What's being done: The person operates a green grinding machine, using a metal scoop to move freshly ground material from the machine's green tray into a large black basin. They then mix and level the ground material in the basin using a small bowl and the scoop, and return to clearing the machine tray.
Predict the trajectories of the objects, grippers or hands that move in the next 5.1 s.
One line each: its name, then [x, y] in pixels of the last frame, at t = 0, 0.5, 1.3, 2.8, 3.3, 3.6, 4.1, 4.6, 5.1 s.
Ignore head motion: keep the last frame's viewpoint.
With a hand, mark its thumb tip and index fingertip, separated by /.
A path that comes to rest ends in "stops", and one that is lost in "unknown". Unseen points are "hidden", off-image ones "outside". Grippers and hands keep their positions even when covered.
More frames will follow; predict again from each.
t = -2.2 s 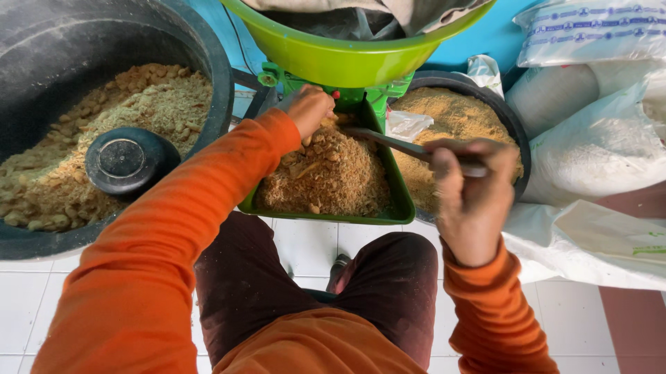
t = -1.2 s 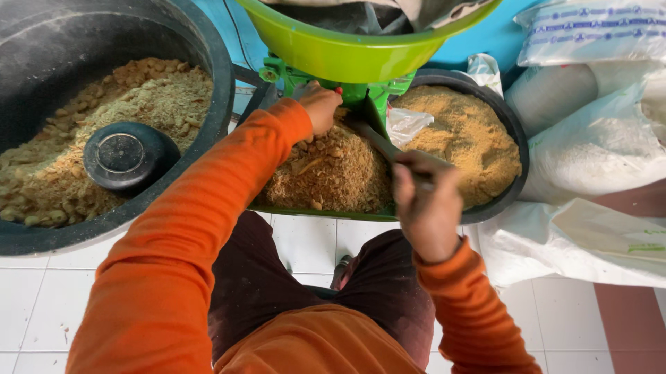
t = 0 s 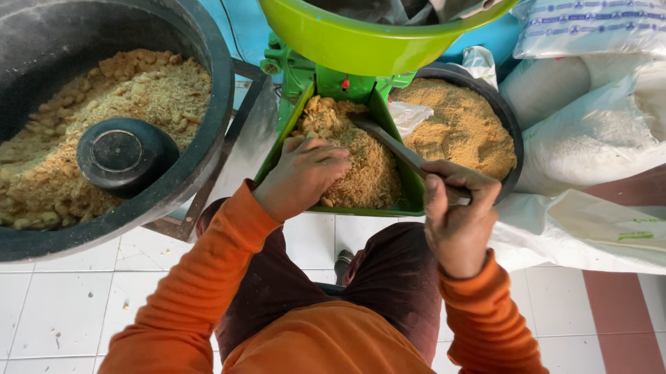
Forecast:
long flat metal scoop: [407, 156] [403, 151] [388, 142] [383, 142] [411, 142] [393, 145] [433, 160] [401, 151] [404, 154]
left hand: [334, 175]/[347, 167] [325, 167]/[336, 155] [322, 165]/[332, 153] [313, 159]/[314, 140] [322, 166]/[323, 145] [320, 168]/[323, 146] [320, 166]/[324, 143] stops
right hand: [440, 179]/[465, 182] [438, 168]/[464, 171] [413, 166]/[436, 166] [399, 170]/[416, 170] [453, 161]/[476, 161] [431, 173]/[449, 176] [475, 183]/[496, 192] [435, 178]/[453, 182] [427, 174]/[447, 176]

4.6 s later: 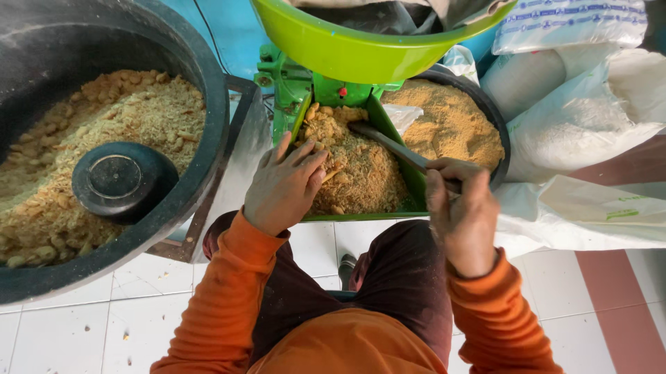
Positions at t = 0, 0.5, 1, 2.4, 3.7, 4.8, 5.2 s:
long flat metal scoop: [406, 154] [411, 157] [409, 154] [471, 156] [413, 154] [399, 152] [422, 154]
left hand: [320, 173]/[323, 151] [319, 172]/[321, 151] [318, 172]/[321, 151] [315, 173]/[319, 154] [319, 109]/[312, 111] [321, 169]/[319, 148] [325, 178]/[319, 158]
right hand: [442, 178]/[460, 180] [434, 174]/[455, 175] [441, 178]/[461, 178] [523, 165]/[552, 162] [440, 174]/[458, 172] [419, 182]/[434, 179] [454, 174]/[471, 173]

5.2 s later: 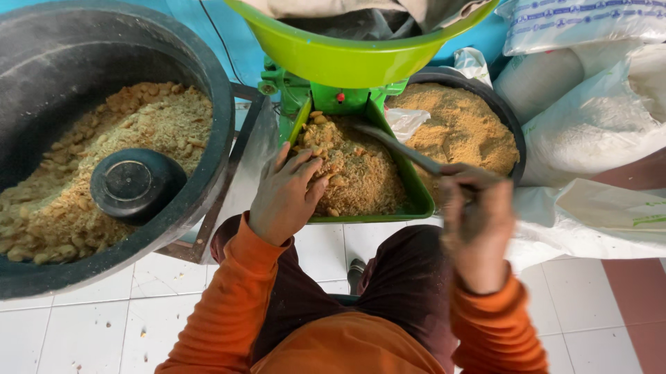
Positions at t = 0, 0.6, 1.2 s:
long flat metal scoop: [414, 156] [423, 155] [377, 152]
right hand: [448, 176]/[464, 174] [477, 157]/[500, 154] [405, 184]/[419, 179]

